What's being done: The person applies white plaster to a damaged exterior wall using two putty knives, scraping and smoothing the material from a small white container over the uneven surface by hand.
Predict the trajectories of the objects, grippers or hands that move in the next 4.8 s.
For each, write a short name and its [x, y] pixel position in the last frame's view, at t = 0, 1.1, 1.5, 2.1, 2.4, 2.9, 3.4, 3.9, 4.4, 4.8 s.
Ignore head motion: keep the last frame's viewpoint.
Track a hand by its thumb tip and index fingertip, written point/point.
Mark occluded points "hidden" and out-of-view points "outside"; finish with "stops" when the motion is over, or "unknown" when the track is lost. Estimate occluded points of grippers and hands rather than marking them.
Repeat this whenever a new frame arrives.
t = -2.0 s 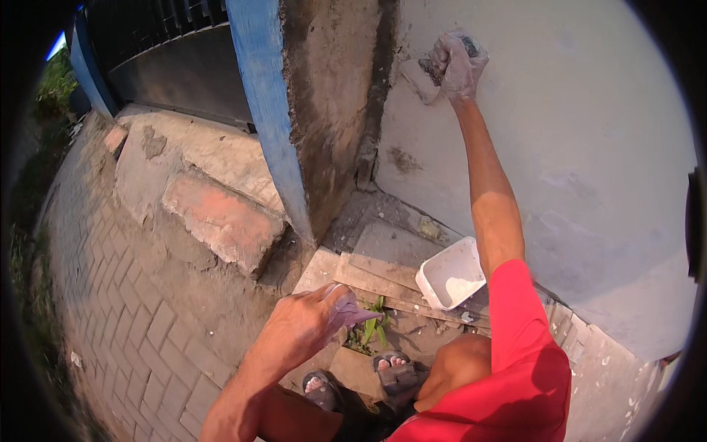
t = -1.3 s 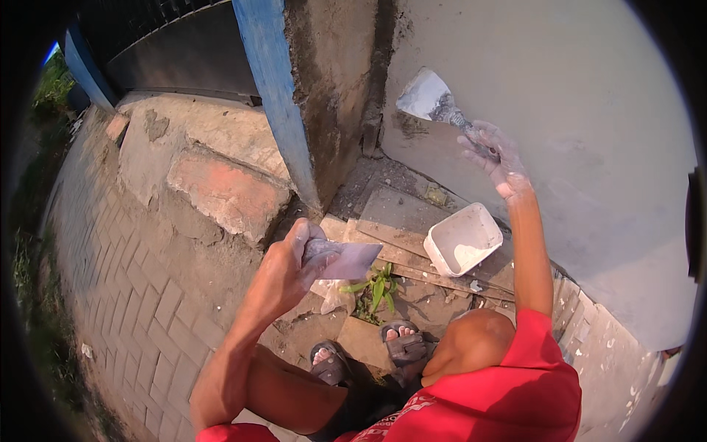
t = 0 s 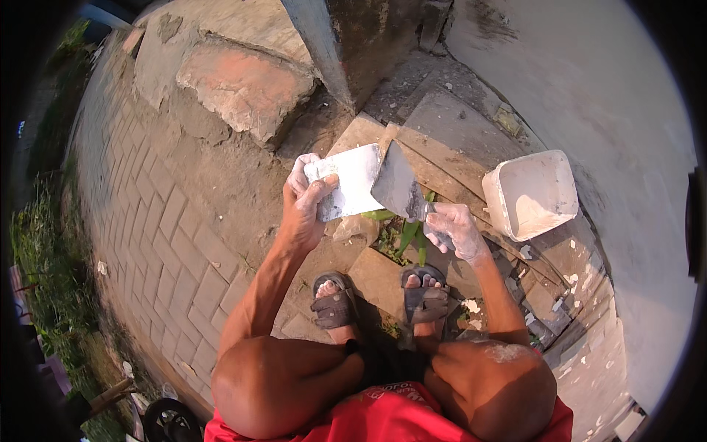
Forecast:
putty knife with handle: [409, 197] [562, 185] [441, 208] [418, 212] [437, 217] [414, 211] [626, 296] [439, 217] [386, 242] [444, 200]
flat rectangular metal scraper: [347, 182] [339, 211] [337, 198] [345, 208] [328, 189] [341, 194] [307, 205] [324, 200] [338, 209] [336, 215]
left hand: [331, 177]/[321, 159] [320, 225]/[304, 221] [321, 201]/[311, 197] [324, 206]/[319, 197] [313, 193]/[305, 192] [333, 203]/[318, 200] [300, 218]/[286, 218] [312, 206]/[300, 205] [326, 211]/[318, 203] [315, 214]/[303, 210]
right hand: [427, 213]/[422, 227] [508, 224]/[512, 200] [449, 249]/[443, 244] [440, 243]/[436, 213] [445, 250]/[448, 231] [434, 239]/[425, 250] [586, 290]/[576, 262] [449, 253]/[435, 256] [427, 256]/[416, 233] [449, 232]/[454, 215]

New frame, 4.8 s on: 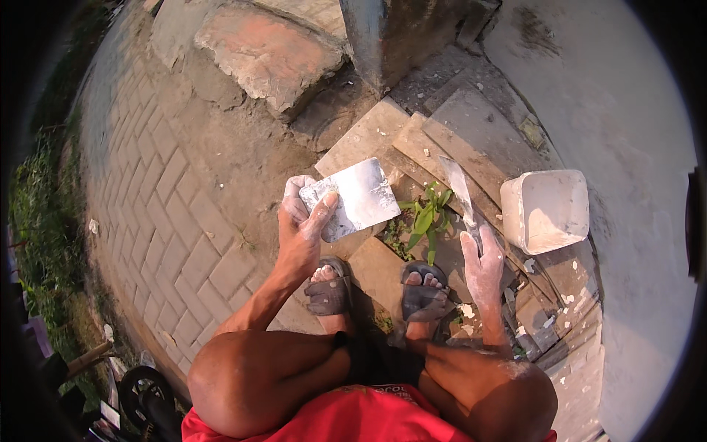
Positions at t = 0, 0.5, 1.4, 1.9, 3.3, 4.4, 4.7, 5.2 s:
putty knife with handle: [464, 201] [415, 210] [416, 203] [417, 214] [549, 199] [579, 93] [578, 106] [564, 91]
flat rectangular metal scraper: [353, 199] [352, 203] [365, 220] [351, 205] [341, 207] [330, 236] [318, 242] [354, 225]
left hand: [332, 194]/[319, 188] [336, 198]/[323, 184] [351, 213]/[337, 206] [332, 194]/[325, 182] [318, 209]/[308, 207] [310, 233]/[304, 235] [300, 240]/[292, 240] [335, 219]/[327, 218]
right hand: [464, 234]/[471, 218] [439, 237]/[419, 256] [437, 247]/[436, 216] [449, 244]/[430, 226] [552, 256]/[552, 223] [593, 129]/[595, 98] [584, 148]/[588, 120] [575, 134]/[576, 103]

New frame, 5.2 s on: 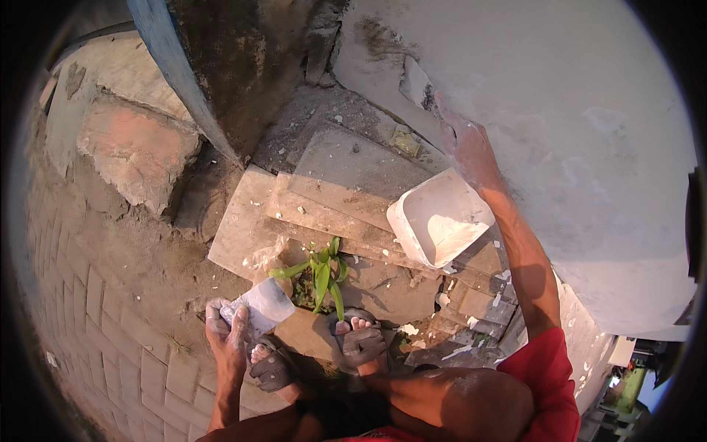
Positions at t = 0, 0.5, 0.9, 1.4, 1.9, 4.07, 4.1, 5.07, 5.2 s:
putty knife with handle: [424, 93] [405, 94] [406, 92] [373, 70] [377, 58] [389, 2] [388, 3] [438, 79] [461, 100]
flat rectangular metal scraper: [260, 308] [241, 327] [232, 329] [228, 333] [224, 341] [232, 315] [227, 317] [215, 324] [207, 334]
left hand: [240, 310]/[233, 311] [217, 327]/[209, 330] [211, 330]/[204, 331] [208, 334]/[201, 339] [206, 342]/[199, 347] [206, 319]/[196, 321] [207, 318]/[196, 320] [192, 325]/[185, 331] [189, 332]/[181, 337]
right hand: [448, 132]/[440, 100] [429, 130]/[425, 95] [418, 121]/[414, 89] [402, 105]/[399, 75] [398, 102]/[401, 67] [428, 46]/[423, 20] [422, 44]/[415, 20] [472, 123]/[468, 87] [476, 130]/[473, 94]

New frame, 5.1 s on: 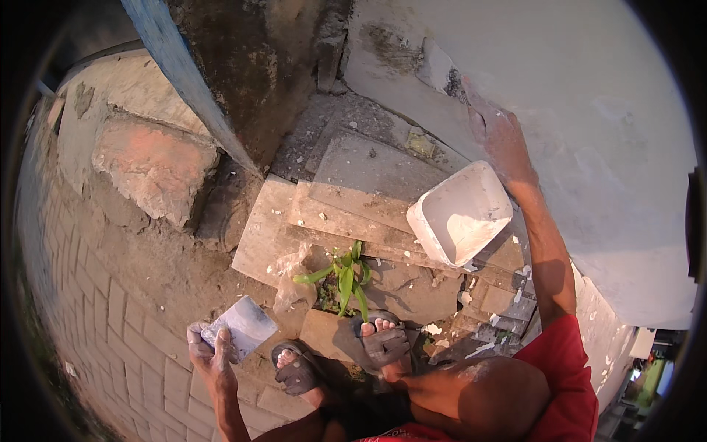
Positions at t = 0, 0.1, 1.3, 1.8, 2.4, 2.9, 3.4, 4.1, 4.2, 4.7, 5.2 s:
putty knife with handle: [447, 77] [472, 97] [396, 80] [383, 141] [344, 151] [364, 267] [344, 284] [412, 292] [421, 293] stops
flat rectangular metal scraper: [241, 328] [232, 339] [240, 335] [241, 312] [249, 321] [258, 293] [272, 274] [448, 282] [486, 289] [468, 206] [453, 216]
left hand: [217, 330]/[210, 336] [214, 337]/[207, 342] [219, 335]/[213, 340] [228, 317]/[219, 313] [237, 326]/[227, 322] [239, 296]/[230, 295] [240, 285]/[244, 270] [433, 299]/[431, 294] [475, 304]/[472, 297] [438, 240]/[422, 244] [425, 241]/[412, 244]
right hand: [484, 119]/[477, 83] [489, 126]/[483, 90] [414, 111]/[408, 85] [418, 193]/[410, 153] [398, 178]/[358, 159] [405, 295]/[394, 266] [374, 311]/[365, 286] [447, 336]/[449, 297] [468, 325]/[471, 298] [488, 216]/[476, 198] [469, 220]/[455, 216]

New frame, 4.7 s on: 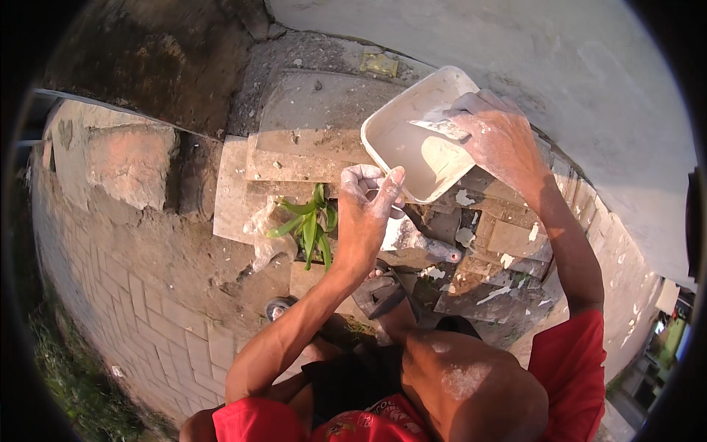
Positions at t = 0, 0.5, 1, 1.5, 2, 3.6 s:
flat rectangular metal scraper: [444, 126] [431, 141] [474, 122] [438, 60] [327, 64] [349, 27]
left hand: [399, 172]/[384, 179] [387, 175]/[375, 181] [394, 179]/[381, 182] [394, 148]/[395, 152] [324, 107]/[343, 118] unknown
right hand: [472, 135]/[453, 115] [451, 143]/[435, 140] [491, 131]/[486, 131] [461, 59]/[437, 50] [398, 55]/[363, 56] [337, 17]/[364, 24]

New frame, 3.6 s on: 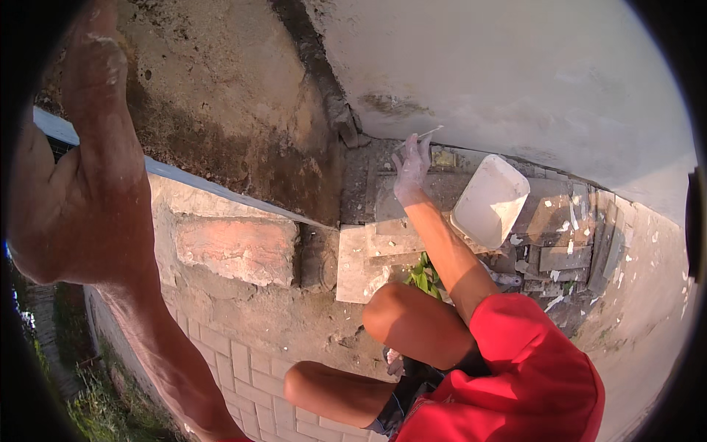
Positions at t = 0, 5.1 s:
flat rectangular metal scraper: [420, 137] [440, 104]
left hand: [136, 47]/[139, 9] [299, 286]/[297, 278]
right hand: [414, 134]/[427, 130] [447, 99]/[455, 88]

